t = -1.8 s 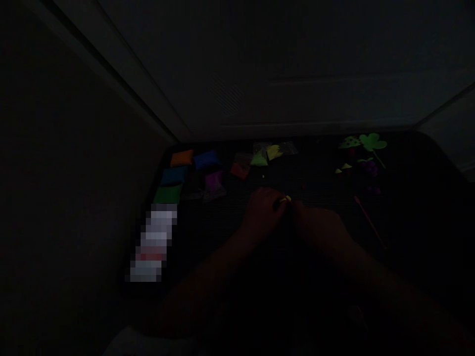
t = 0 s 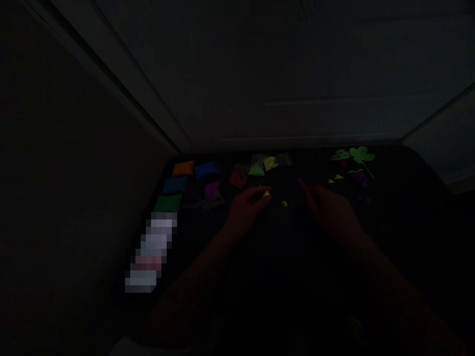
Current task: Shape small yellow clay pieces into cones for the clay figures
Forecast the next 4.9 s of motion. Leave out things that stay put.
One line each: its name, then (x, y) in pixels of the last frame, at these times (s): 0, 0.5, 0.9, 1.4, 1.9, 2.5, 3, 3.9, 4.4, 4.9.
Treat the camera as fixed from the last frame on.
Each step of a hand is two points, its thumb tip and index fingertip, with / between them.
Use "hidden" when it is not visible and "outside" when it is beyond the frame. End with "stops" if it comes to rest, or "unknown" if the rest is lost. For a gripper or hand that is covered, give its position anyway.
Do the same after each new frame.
larger yellow clay piece: (266, 194) (255, 187) (251, 184) (255, 190) (255, 194) (259, 194) (259, 194) (265, 194) (274, 202) (275, 206)
small yellow clay piece: (284, 204) (284, 204) (284, 204) (284, 204) (285, 212) (286, 215) (286, 217) hidden hidden hidden
pink plastic clay knife: (303, 186) (310, 189) (315, 196) stops
left hand: (270, 197)/(270, 190) (259, 189)/(256, 179) (254, 186)/(254, 180) (257, 195)/(259, 182) (256, 198)/(261, 186) (262, 198)/(263, 187) (262, 197)/(263, 188) (269, 199)/(268, 190) (277, 207)/(276, 199) (278, 213)/(276, 202)
right hand: (305, 195)/(305, 198) (312, 188)/(313, 193) (287, 209)/(283, 201) (286, 207)/(283, 204) (283, 215)/(282, 211) (278, 218)/(280, 216) (277, 219)/(284, 221) (284, 213)/(274, 211) (282, 210)/(277, 197) (282, 211)/(275, 205)

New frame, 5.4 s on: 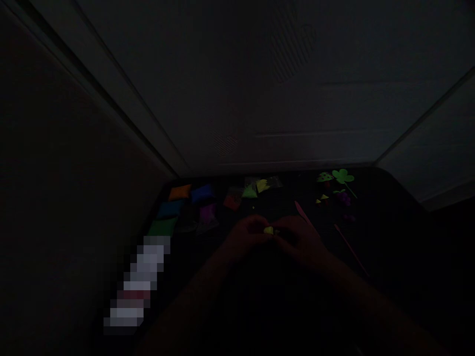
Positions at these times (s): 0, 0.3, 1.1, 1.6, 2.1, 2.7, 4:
larger yellow clay piece: (269, 230) (271, 229) (269, 231) hidden hidden hidden (248, 212)
left hand: (273, 237)/(268, 227) (271, 231)/(268, 228) (271, 232)/(268, 229) (275, 235)/(269, 230) (275, 232)/(270, 228) (274, 233)/(269, 228) (254, 213)/(252, 211)
right hand: (276, 237)/(271, 228) (275, 236)/(270, 229) (272, 237)/(270, 232) (274, 237)/(271, 235) (276, 236)/(272, 232) (275, 237)/(271, 235) (276, 235)/(280, 237)

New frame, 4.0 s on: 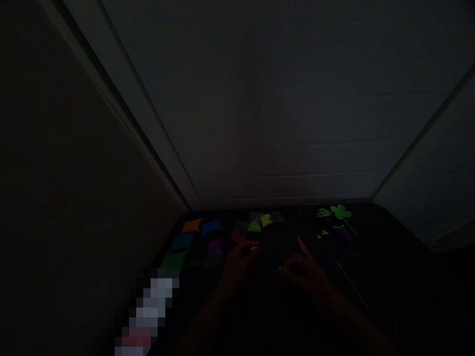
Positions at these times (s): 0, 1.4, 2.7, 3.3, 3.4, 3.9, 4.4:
left hand: (260, 248)/(258, 246) (257, 254)/(259, 248) (279, 268)/(280, 261) (279, 266)/(278, 264) (279, 265)/(277, 264) (279, 264)/(279, 263) (280, 265)/(273, 263)
right hand: (280, 272)/(284, 275) (284, 269)/(280, 267) (281, 264)/(281, 261) (282, 267)/(279, 259) (282, 266)/(278, 260) (282, 262)/(281, 264) (280, 268)/(279, 266)

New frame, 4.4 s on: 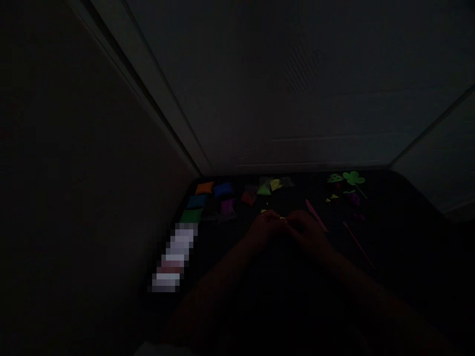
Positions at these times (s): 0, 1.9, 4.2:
small yellow clay piece: (282, 219) (293, 254) (279, 267)
left hand: (287, 221)/(280, 220) (286, 250)/(289, 242) (275, 261)/(269, 260)

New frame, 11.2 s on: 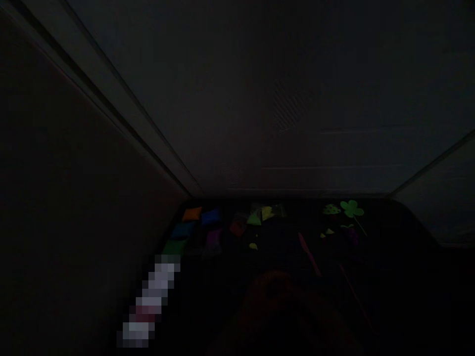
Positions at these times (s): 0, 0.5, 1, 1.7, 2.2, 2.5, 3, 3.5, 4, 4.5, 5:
left hand: (290, 293)/(289, 279) (252, 293)/(258, 282) (251, 292)/(257, 284) (255, 289)/(259, 273) (256, 293)/(258, 272) (254, 297)/(255, 276) (262, 306)/(264, 293) (261, 310)/(261, 291) (262, 307)/(263, 292) (261, 309)/(262, 297) (259, 306)/(259, 288)
right hand: (300, 316)/(284, 292) (256, 303)/(254, 295) unknown

